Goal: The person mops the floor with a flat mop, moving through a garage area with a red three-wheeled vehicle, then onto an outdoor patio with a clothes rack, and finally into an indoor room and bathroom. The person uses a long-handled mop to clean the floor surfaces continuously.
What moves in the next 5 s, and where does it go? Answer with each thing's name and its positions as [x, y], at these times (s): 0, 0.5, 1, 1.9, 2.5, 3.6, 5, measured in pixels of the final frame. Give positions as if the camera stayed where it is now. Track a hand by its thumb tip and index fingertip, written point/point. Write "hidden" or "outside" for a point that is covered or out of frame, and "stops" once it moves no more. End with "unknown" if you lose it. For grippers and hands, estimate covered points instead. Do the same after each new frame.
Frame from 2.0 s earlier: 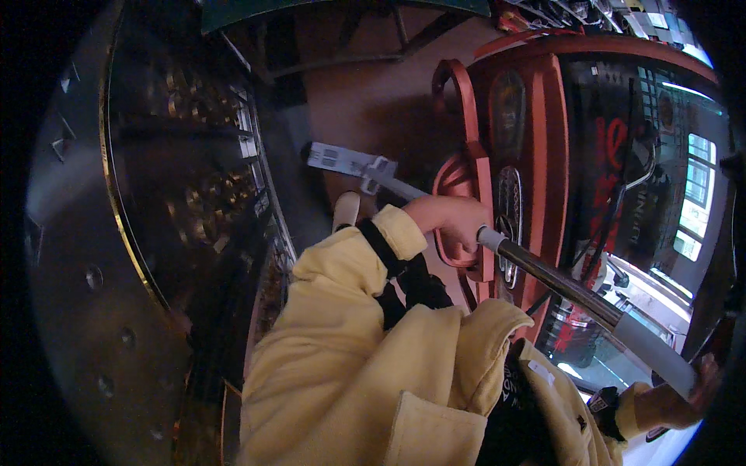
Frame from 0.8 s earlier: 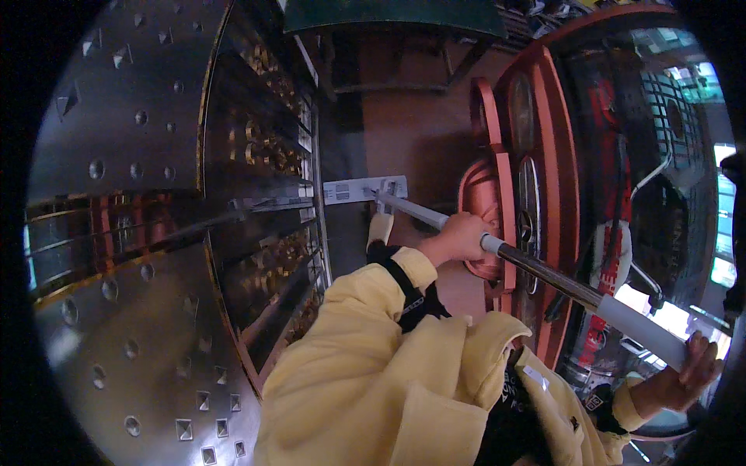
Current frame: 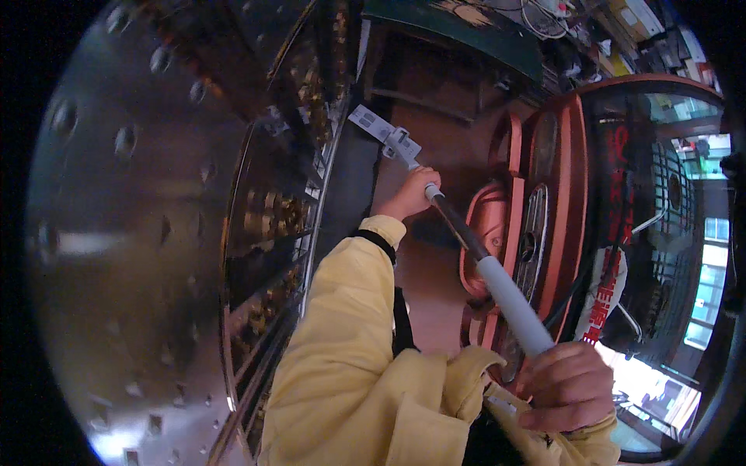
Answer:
long-handled grey flat mop: [432, 192] [447, 266] [484, 212] [478, 319] [463, 137] [445, 112] [464, 122]
left hand: [436, 194]/[435, 188] [450, 248]/[447, 243] [467, 222]/[474, 220] [444, 312]/[451, 305] [438, 145]/[444, 145] [418, 114]/[429, 117] [439, 141]/[442, 130]
right hand: [528, 423]/[516, 426] outside [630, 370]/[618, 371] outside/[542, 461] [518, 285]/[513, 268] [421, 165]/[402, 173] [497, 235]/[483, 234]

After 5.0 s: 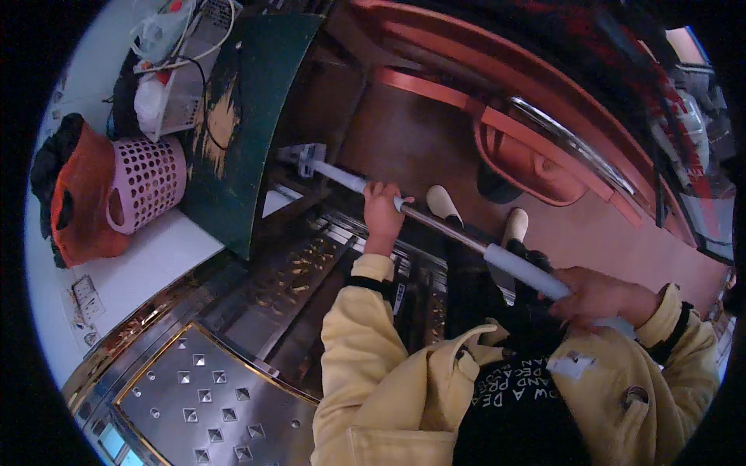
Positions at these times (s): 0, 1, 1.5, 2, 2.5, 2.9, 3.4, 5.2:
long-handled grey flat mop: [400, 204] [628, 292] [503, 171] [417, 116] [367, 124] [404, 113] [396, 94] [602, 302]
left hand: [410, 200]/[397, 196] [615, 288]/[621, 282] [477, 173]/[484, 160] [407, 127]/[409, 118] [376, 128]/[376, 124] [417, 115]/[410, 107] [415, 89]/[408, 86] [585, 293]/[585, 284]

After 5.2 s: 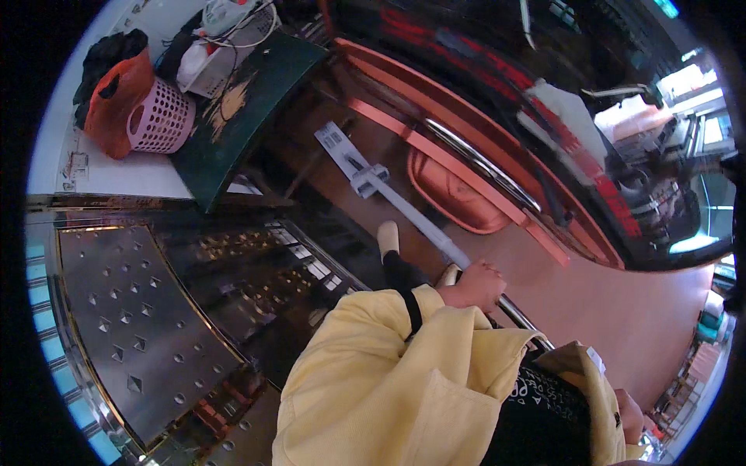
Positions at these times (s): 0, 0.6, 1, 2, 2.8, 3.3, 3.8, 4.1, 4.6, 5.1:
long-handled grey flat mop: [499, 298] [457, 242] [391, 227] [467, 267] [421, 320] [536, 399] [564, 430] [580, 411] [603, 355] [535, 303]
left hand: [487, 300]/[488, 292] [459, 251]/[459, 246] [401, 231]/[400, 225] [469, 263]/[467, 257] [427, 270]/[421, 271] [533, 345]/[524, 345] [559, 381]/[551, 382] [570, 373]/[565, 374] [581, 317]/[577, 315] [514, 269]/[512, 266]
right hand: [593, 417]/[583, 391] [543, 363]/[536, 332] [514, 287]/[494, 254] [586, 324]/[572, 297] [594, 367]/[575, 376] unknown

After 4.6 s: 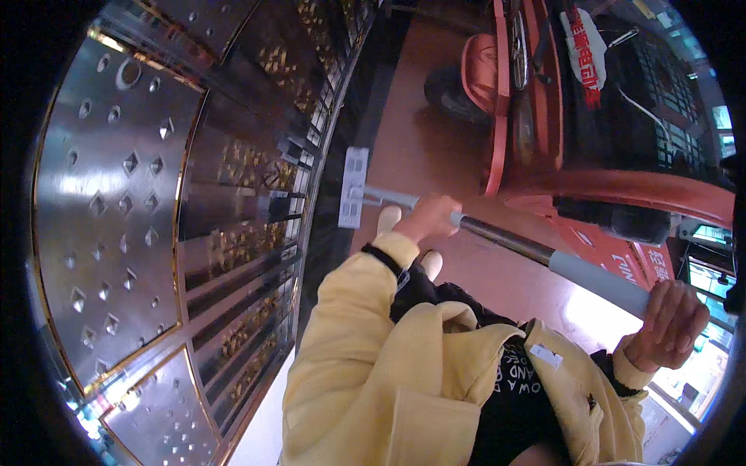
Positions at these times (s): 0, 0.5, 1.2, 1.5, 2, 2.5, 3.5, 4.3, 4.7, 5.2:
long-handled grey flat mop: [457, 218] [463, 74] [409, 130] [413, 278] [453, 393] [499, 341] [524, 451] [580, 400] [599, 398] [584, 440]
left hand: [454, 227]/[454, 218] [463, 99]/[465, 93] [427, 164]/[420, 159] [428, 262]/[425, 258] [447, 376]/[450, 371] [462, 314]/[464, 312] [506, 440]/[506, 441] [550, 365]/[550, 362] [574, 387]/[575, 384] [561, 438]/[563, 437]
right hand: [686, 332]/[679, 339] [659, 153]/[646, 148] [580, 321]/[598, 298] outside outside [564, 462]/[556, 464] outside [586, 461]/[577, 462] [602, 462]/[594, 465] outside

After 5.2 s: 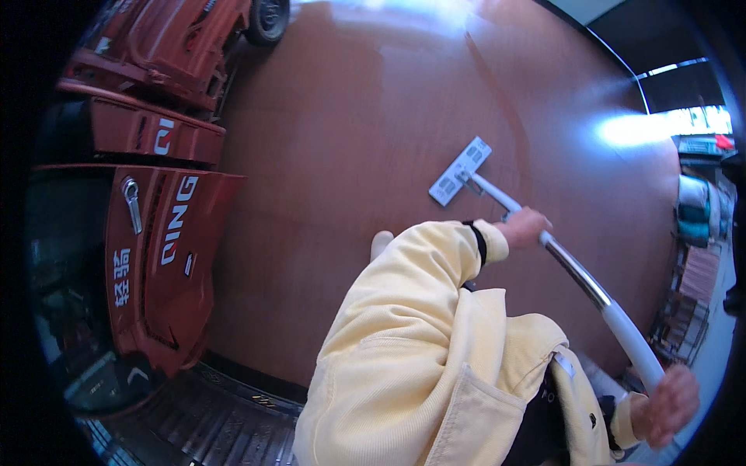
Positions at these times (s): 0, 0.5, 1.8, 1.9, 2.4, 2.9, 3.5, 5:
long-handled grey flat mop: [544, 238] [374, 160] [587, 77] [564, 55] [512, 20] [627, 68] [627, 43] [653, 64]
left hand: [540, 239]/[540, 236] [372, 168]/[365, 172] [571, 101]/[573, 99] [542, 86]/[544, 83] [472, 62]/[471, 56] [617, 94]/[619, 94] [607, 64]/[609, 63] [644, 82]/[644, 83]
right hand: [657, 430]/[654, 415] [600, 118]/[591, 142] [716, 138]/[716, 137] [699, 103]/[699, 108] [611, 23]/[611, 29] unknown

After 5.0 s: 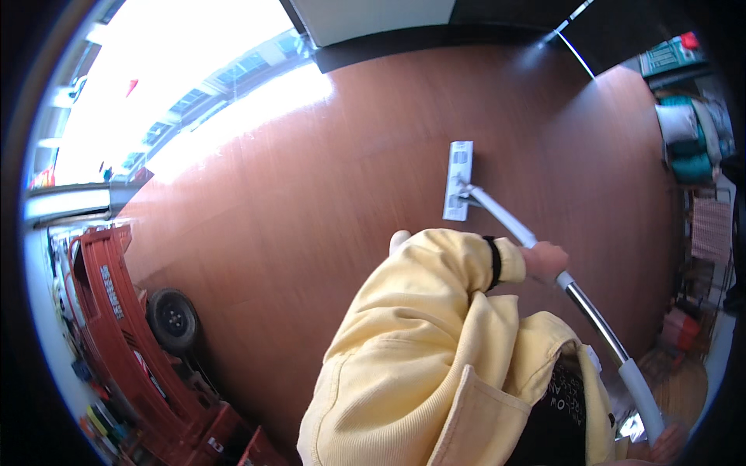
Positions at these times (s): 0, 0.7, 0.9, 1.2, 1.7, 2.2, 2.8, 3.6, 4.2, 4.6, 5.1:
long-handled grey flat mop: [564, 280] [463, 155] [541, 131] [616, 163] [619, 112] [571, 63] [654, 103] [572, 3] [630, 30] [648, 49] [672, 108]
left hand: [549, 281]/[550, 276] [443, 190]/[444, 183] [521, 159]/[522, 157] [599, 182]/[601, 180] [587, 136]/[590, 133] [539, 96]/[539, 92] [648, 122]/[647, 120] [529, 30]/[527, 25] [619, 48]/[621, 46] [635, 66]/[638, 67] [655, 121]/[656, 125]

